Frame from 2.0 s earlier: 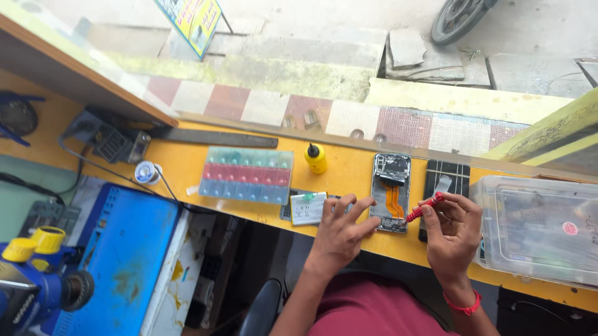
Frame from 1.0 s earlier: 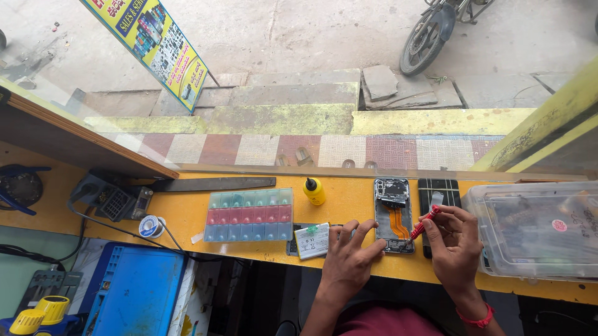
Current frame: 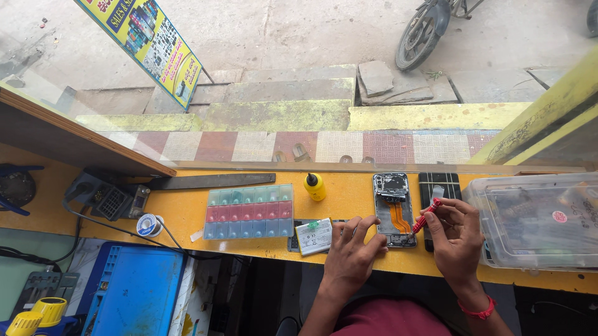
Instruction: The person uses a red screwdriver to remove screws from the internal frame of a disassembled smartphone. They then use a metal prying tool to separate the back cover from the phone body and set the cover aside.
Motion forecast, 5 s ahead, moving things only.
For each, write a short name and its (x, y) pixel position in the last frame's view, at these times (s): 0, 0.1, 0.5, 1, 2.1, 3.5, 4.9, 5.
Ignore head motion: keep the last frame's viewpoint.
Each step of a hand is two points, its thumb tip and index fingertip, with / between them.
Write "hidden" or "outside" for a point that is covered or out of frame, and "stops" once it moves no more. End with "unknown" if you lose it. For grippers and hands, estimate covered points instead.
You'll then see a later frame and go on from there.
red precision screwdriver: (424, 217) (425, 218) (424, 218) (425, 218) (444, 225) (398, 199) stops
opened smartphone with orange flex cables: (393, 210) (393, 210) (393, 210) (393, 210) (393, 210) (398, 224) (402, 222) (405, 222)
left hand: (385, 247)/(381, 241) (386, 247)/(381, 241) (385, 247)/(383, 241) (386, 247)/(384, 240) (406, 250)/(402, 233) (387, 211)/(385, 185) (385, 201)/(355, 177) (385, 202)/(358, 178)
right hand: (429, 214)/(442, 200) (429, 215)/(442, 201) (429, 214)/(442, 200) (430, 214)/(443, 200) (444, 216)/(462, 205) (397, 236)/(404, 222) (419, 239)/(423, 229) (425, 240)/(428, 230)

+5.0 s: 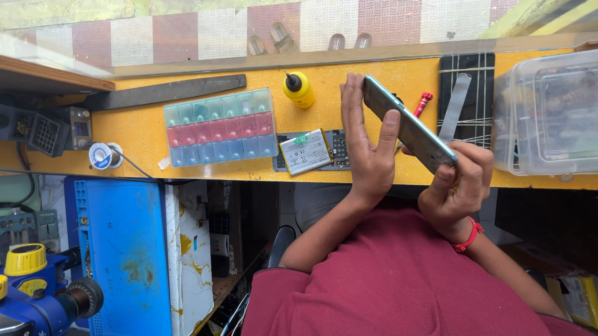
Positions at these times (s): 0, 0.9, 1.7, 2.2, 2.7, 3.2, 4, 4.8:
opened smartphone with orange flex cables: (408, 126) (390, 139) (388, 144) (384, 144) (391, 139) (399, 133) (391, 128) (394, 135)
left hand: (394, 115)/(359, 83) (381, 101)/(358, 74) (378, 110)/(354, 98) (374, 111)/(351, 97) (379, 100)/(355, 76) (358, 70)/(378, 49) (344, 80)/(363, 88) (357, 91)/(368, 95)
right hand: (442, 163)/(446, 149) (427, 170)/(413, 152) (428, 167)/(410, 153) (425, 164)/(408, 152) (438, 171)/(418, 156) (430, 179)/(422, 155) (431, 168)/(417, 147) (425, 175)/(414, 160)

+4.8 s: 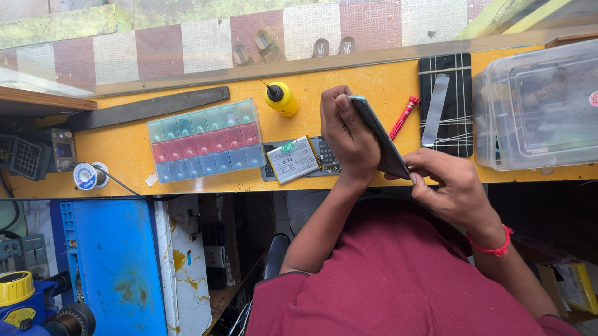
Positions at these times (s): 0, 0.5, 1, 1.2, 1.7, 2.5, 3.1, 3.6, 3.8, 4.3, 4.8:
opened smartphone with orange flex cables: (381, 138) (386, 141) (395, 142) (398, 145) (409, 157) (416, 164) (426, 164) (430, 155) (432, 154) (414, 154) (380, 156)
left hand: (341, 98)/(352, 100) (354, 103)/(359, 103) (374, 105)/(371, 102) (380, 108)/(376, 105) (397, 121)/(390, 116) (407, 130)/(399, 120) (426, 137)/(403, 120) (432, 136)/(404, 120) (436, 131)/(408, 116) (403, 108)/(391, 111) (317, 103)/(383, 104)
right hand: (413, 175)/(402, 161) (411, 173)/(404, 166) (410, 162)/(403, 140) (410, 166)/(406, 144) (419, 165)/(415, 141) (428, 153)/(422, 137) (446, 145)/(431, 131) (452, 142)/(437, 133) (456, 138)/(442, 124) (472, 127)/(458, 100) (417, 172)/(408, 161)

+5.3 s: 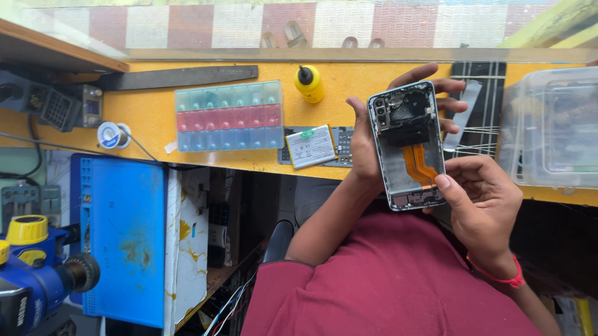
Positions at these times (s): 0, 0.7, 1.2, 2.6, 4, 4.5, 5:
red precision screwdriver: (428, 103) (428, 103) (428, 103) (419, 120) (460, 99) (467, 92) (467, 90)
opened smartphone with orange flex cables: (408, 147) (431, 155) (434, 176) (371, 133) (418, 134) stops
left hand: (342, 96)/(425, 81) (389, 106)/(443, 103) (411, 115)/(454, 120) (350, 101)/(359, 83) (407, 99)/(404, 94) stops
right hand: (441, 178)/(444, 167) (439, 159)/(456, 135) (449, 137)/(463, 138) (428, 130)/(419, 126) (464, 97)/(510, 89) (468, 95)/(509, 89) (470, 91)/(511, 88)

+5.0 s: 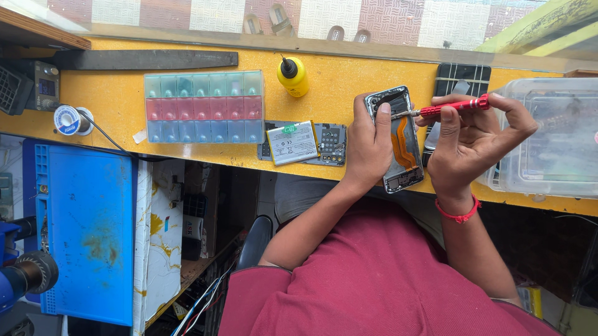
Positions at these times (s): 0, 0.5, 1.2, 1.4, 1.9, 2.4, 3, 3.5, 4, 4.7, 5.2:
red precision screwdriver: (445, 108) (444, 110) (438, 108) (435, 110) (430, 114) (426, 109) (433, 112) (436, 110) (439, 114) (446, 109) (447, 113)
right hand: (447, 104)/(485, 103) (444, 107)/(486, 105) (429, 111)/(475, 104) (427, 113)/(468, 105) (417, 123)/(462, 110) (420, 111)/(459, 95) (420, 116)/(464, 106) (427, 114)/(478, 103) (426, 112)/(477, 104) (449, 111)/(490, 108) (454, 112)/(495, 112)

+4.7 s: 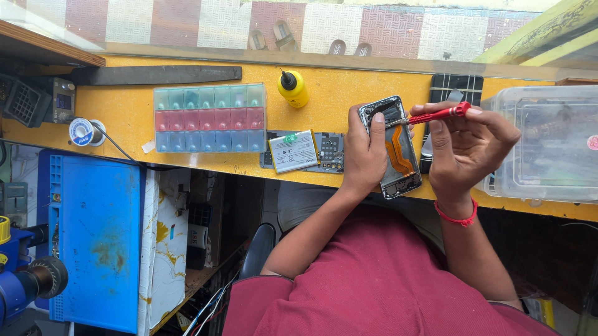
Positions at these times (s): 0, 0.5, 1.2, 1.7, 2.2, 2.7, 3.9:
red precision screwdriver: (432, 117) (432, 121) (413, 121) (340, 126) (316, 116) (322, 107) (388, 107)
opened smartphone with orange flex cables: (392, 147) (392, 149) (392, 148) (375, 147) (376, 182) (377, 182) (354, 143)
left hand: (380, 113)/(378, 109) (380, 115)/(378, 112) (383, 117)/(375, 109) (391, 129)/(384, 110) (386, 131)/(379, 107) (388, 132)/(382, 109) (306, 109)/(333, 83)
right hand: (434, 118)/(471, 115) (439, 119)/(475, 119) (417, 118)/(449, 96) (349, 127)/(363, 115) (324, 112)/(324, 90) (321, 112)/(320, 105) (390, 118)/(400, 116)

